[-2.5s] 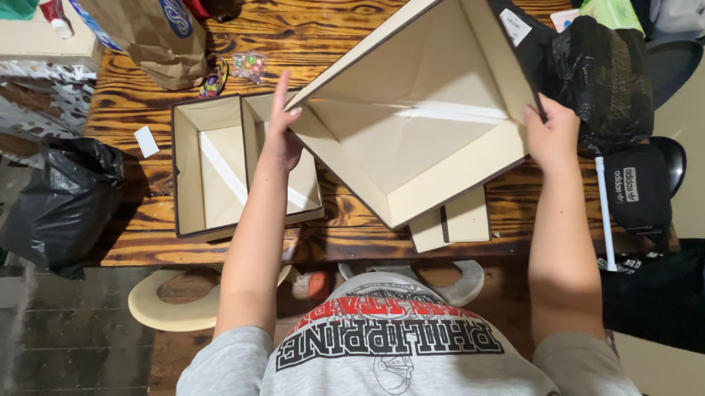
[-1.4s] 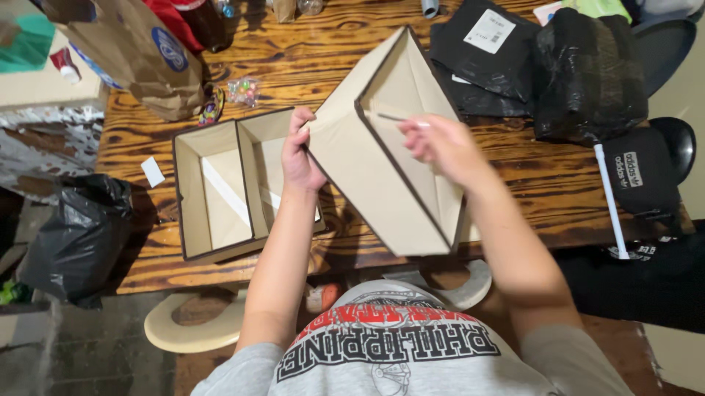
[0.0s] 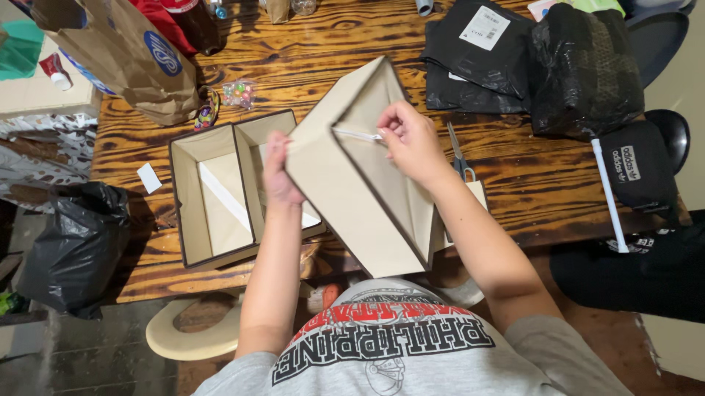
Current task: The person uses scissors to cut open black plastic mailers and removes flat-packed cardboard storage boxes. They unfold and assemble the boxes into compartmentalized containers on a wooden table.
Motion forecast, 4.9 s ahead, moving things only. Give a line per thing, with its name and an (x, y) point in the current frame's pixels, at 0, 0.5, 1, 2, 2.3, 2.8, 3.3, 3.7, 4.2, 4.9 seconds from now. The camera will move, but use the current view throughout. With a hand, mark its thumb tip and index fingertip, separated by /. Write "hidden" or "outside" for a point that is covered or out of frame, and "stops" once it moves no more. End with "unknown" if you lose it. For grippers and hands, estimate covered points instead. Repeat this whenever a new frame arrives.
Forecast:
large square beige fabric box: (363, 167) (354, 157) (438, 135) (377, 173) (353, 167) (305, 234) (293, 236) (295, 232) (299, 227) (324, 185)
large square beige fabric box: (245, 189) (245, 189) (245, 189) (249, 181) (186, 151) (279, 158) (274, 154) (274, 150) (281, 144) (135, 151)
rectangular beige fabric box: (211, 195) (211, 195) (211, 195) (201, 189) (110, 163) (219, 165) (221, 160) (225, 157) (235, 148) (86, 161)
left hand: (280, 145)/(285, 146) (238, 165)/(243, 156) (337, 210)/(359, 177) (195, 253)/(198, 240) (148, 252)/(150, 232) (213, 244)/(219, 223) (202, 240)/(206, 212) (207, 234)/(209, 209) (212, 226)/(215, 198) (104, 254)/(106, 233)
right hand: (382, 133)/(384, 128) (472, 122)/(473, 119) (531, 108)/(510, 98) (467, 216)/(457, 203) (437, 212)/(429, 196) (364, 210)/(359, 207) (364, 202)/(361, 201) (364, 203)/(362, 204) (370, 202)/(364, 201) (445, 227)/(437, 216)

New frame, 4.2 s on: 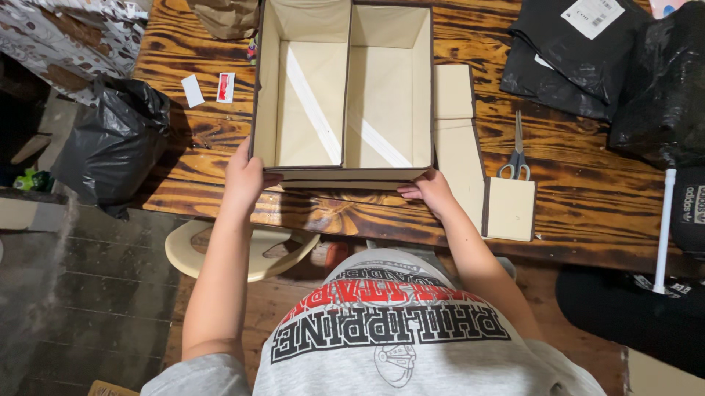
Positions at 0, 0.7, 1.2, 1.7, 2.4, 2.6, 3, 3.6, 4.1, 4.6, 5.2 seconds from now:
large square beige fabric box: (347, 185) (386, 147) stops
large square beige fabric box: (345, 90) (198, 61) (204, 147) (258, 65) outside stops
rectangular beige fabric box: (302, 84) (144, 63) (154, 153) (193, 66) outside stops
small square beige fabric box: (510, 209) (510, 209) (508, 193) (540, 169) (542, 192) (501, 159) (480, 130) (450, 119) (451, 124) (442, 124) (412, 125)
left hand: (256, 161)/(263, 132) (149, 165)/(152, 143) (134, 246)/(139, 223) (190, 167)/(197, 144) (367, 34)/(338, 19) (440, 137)/(449, 84) (435, 160)/(458, 115) (424, 147)/(431, 92) (371, 144)/(362, 82) (342, 123)/(362, 109) (349, 129)/(356, 113)
right hand: (414, 174)/(408, 171) (484, 219)/(478, 206) (478, 219)/(530, 209) (553, 196)/(551, 190) (531, 232)/(518, 215) (488, 202)/(498, 177) (504, 109)/(559, 58) (414, 166)/(451, 82) (518, 128)/(506, 86) (496, 169)/(486, 152) (462, 139)/(448, 139)

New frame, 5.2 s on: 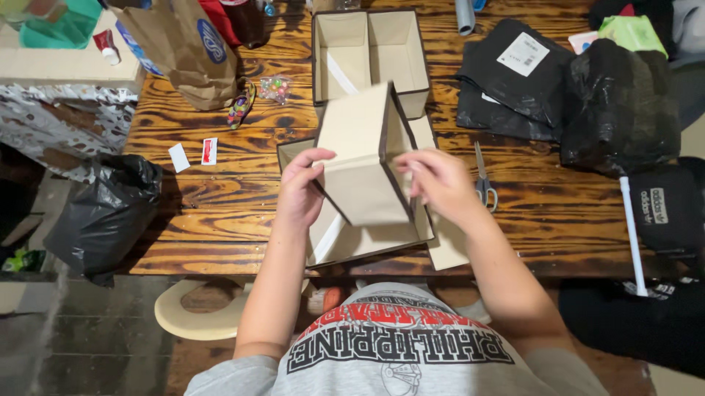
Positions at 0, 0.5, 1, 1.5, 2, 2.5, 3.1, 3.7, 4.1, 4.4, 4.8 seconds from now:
large square beige fabric box: (358, 233) (358, 233) (358, 233) (358, 233) (345, 193) (281, 201) (272, 208) stops
small square beige fabric box: (367, 157) (350, 180) (345, 180) (351, 170) (251, 180) stops
small square beige fabric box: (421, 132) (421, 132) (421, 132) (421, 132) (421, 132) (413, 135) (416, 144) (408, 201) (360, 197) (360, 195) (401, 183)
left hand: (320, 169)/(325, 155) (331, 196)/(325, 190) (289, 200)/(284, 170) (342, 217)/(369, 195) (273, 211)/(263, 196) (215, 224)/(206, 213) (278, 220)/(265, 197) (390, 237)/(392, 174) (328, 180)/(327, 161) (336, 185)/(328, 159) (361, 207)/(353, 165)
right hand: (418, 168)/(407, 169) (383, 182)/(377, 184) (410, 170)/(414, 171) (427, 182)/(423, 179) (435, 188)/(435, 187) (428, 139)/(429, 150) (444, 152)/(442, 149) (437, 177)/(428, 161) (403, 245)/(393, 211) (395, 238)/(392, 194) (443, 182)/(449, 157)

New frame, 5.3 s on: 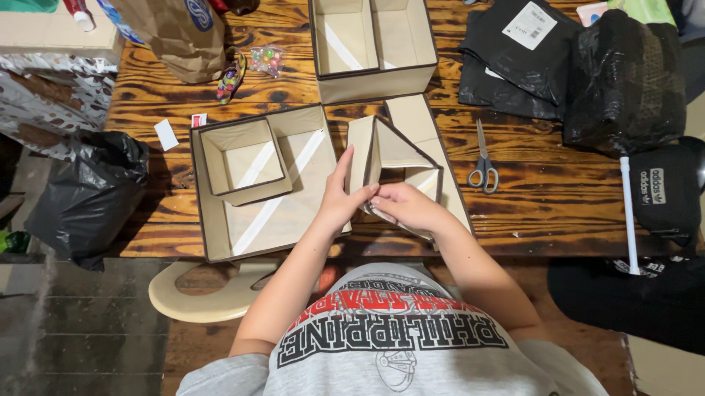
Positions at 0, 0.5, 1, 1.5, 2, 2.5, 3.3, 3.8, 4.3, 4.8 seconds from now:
small square beige fabric box: (245, 160) (245, 160) (245, 160) (239, 154) (229, 152) (227, 149) (234, 145) stops
small square beige fabric box: (394, 171) (388, 171) (386, 189) (319, 166) (294, 187) (301, 181) (309, 193) stops
rectangular beige fabric box: (427, 148) (427, 148) (427, 148) (427, 148) (427, 148) (427, 148) (427, 148) (429, 166) (414, 178) (400, 162)
left hand: (374, 188)/(354, 146) (369, 196)/(344, 155) (350, 249)/(330, 177) (233, 192)/(230, 191) (219, 186)/(214, 186) (216, 183)/(213, 179) (301, 190)/(284, 151) (319, 177)/(298, 143) (413, 167)/(396, 149) (396, 158)/(388, 138)
right hand: (371, 203)/(375, 213) (392, 183)/(398, 181) (445, 142)/(437, 137) (378, 170)/(374, 167) (328, 197)/(337, 190) (335, 202)/(343, 198) (364, 197)/(369, 180) (433, 216)/(455, 185) (441, 246)/(439, 199) (405, 191)/(415, 154)

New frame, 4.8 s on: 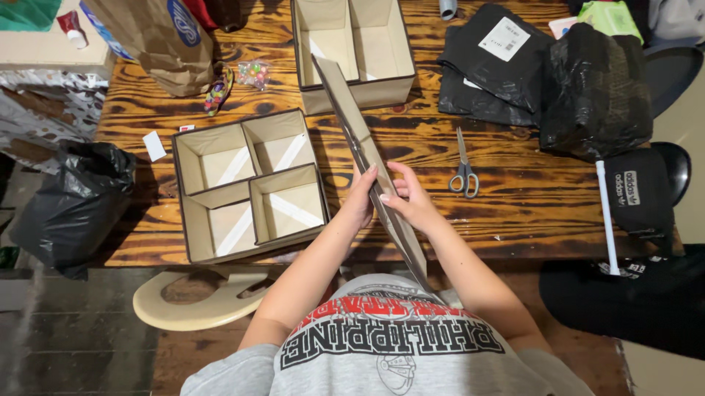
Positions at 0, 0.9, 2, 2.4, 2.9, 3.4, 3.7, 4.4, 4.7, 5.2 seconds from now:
rectangular beige fabric box: (374, 171) (415, 197) (420, 203) (420, 203) (417, 204) (406, 186) (385, 139) (404, 17) (374, 10) (342, 9)
left hand: (373, 168)/(366, 150) (381, 210)/(380, 191) (392, 216)/(392, 200) (390, 218)/(389, 204) (389, 220)/(390, 206) (375, 204)/(372, 191) (353, 178)/(376, 184) (336, 218)/(343, 204) (304, 241)/(302, 229) (244, 221)/(236, 207)
right hand: (383, 200)/(392, 164) (444, 168)/(456, 152) (458, 174)/(457, 171) (463, 175)/(463, 175) (450, 188)/(449, 189) (412, 216)/(407, 215) (464, 225)/(430, 218) (401, 84)/(425, 74) (370, 73)/(389, 62) (355, 89)/(375, 84)

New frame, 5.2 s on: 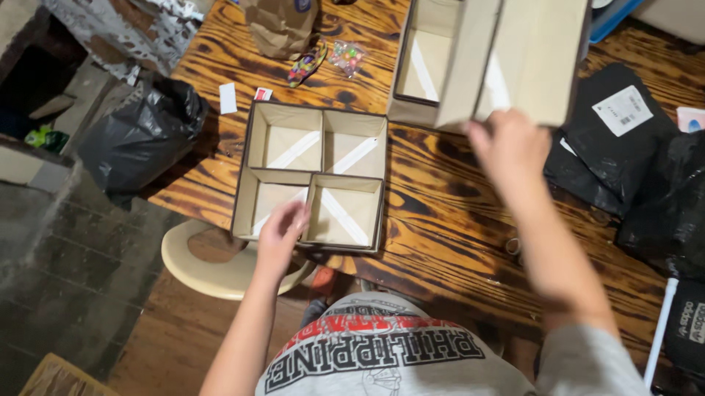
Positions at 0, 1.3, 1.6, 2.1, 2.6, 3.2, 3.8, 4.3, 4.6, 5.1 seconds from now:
small square beige fabric box: (344, 211) (343, 197) (494, 75) (513, 67) (488, 81) (481, 85) stops
rectangular beige fabric box: (518, 61) (194, 122) (176, 138) (238, 151) (237, 160) (368, 166) (370, 168) (366, 178) (359, 180) (361, 186)
left hand: (304, 216)/(301, 198) (219, 192)/(180, 167) (201, 211)/(180, 177) (245, 228)/(226, 189) (244, 233)/(225, 195) (321, 208)/(316, 172) (283, 175)/(283, 175) (291, 180)/(290, 180) (279, 184)/(277, 154) (252, 209)/(252, 202)
right hand: (468, 129)/(491, 131) (379, 161)/(376, 154) (545, 101)/(544, 99) (555, 82)/(555, 84) (497, 99)/(512, 78) (399, 205)/(399, 175) (401, 204)/(405, 172) (393, 207)/(393, 173) (385, 211)/(398, 167) (383, 240)/(389, 222)

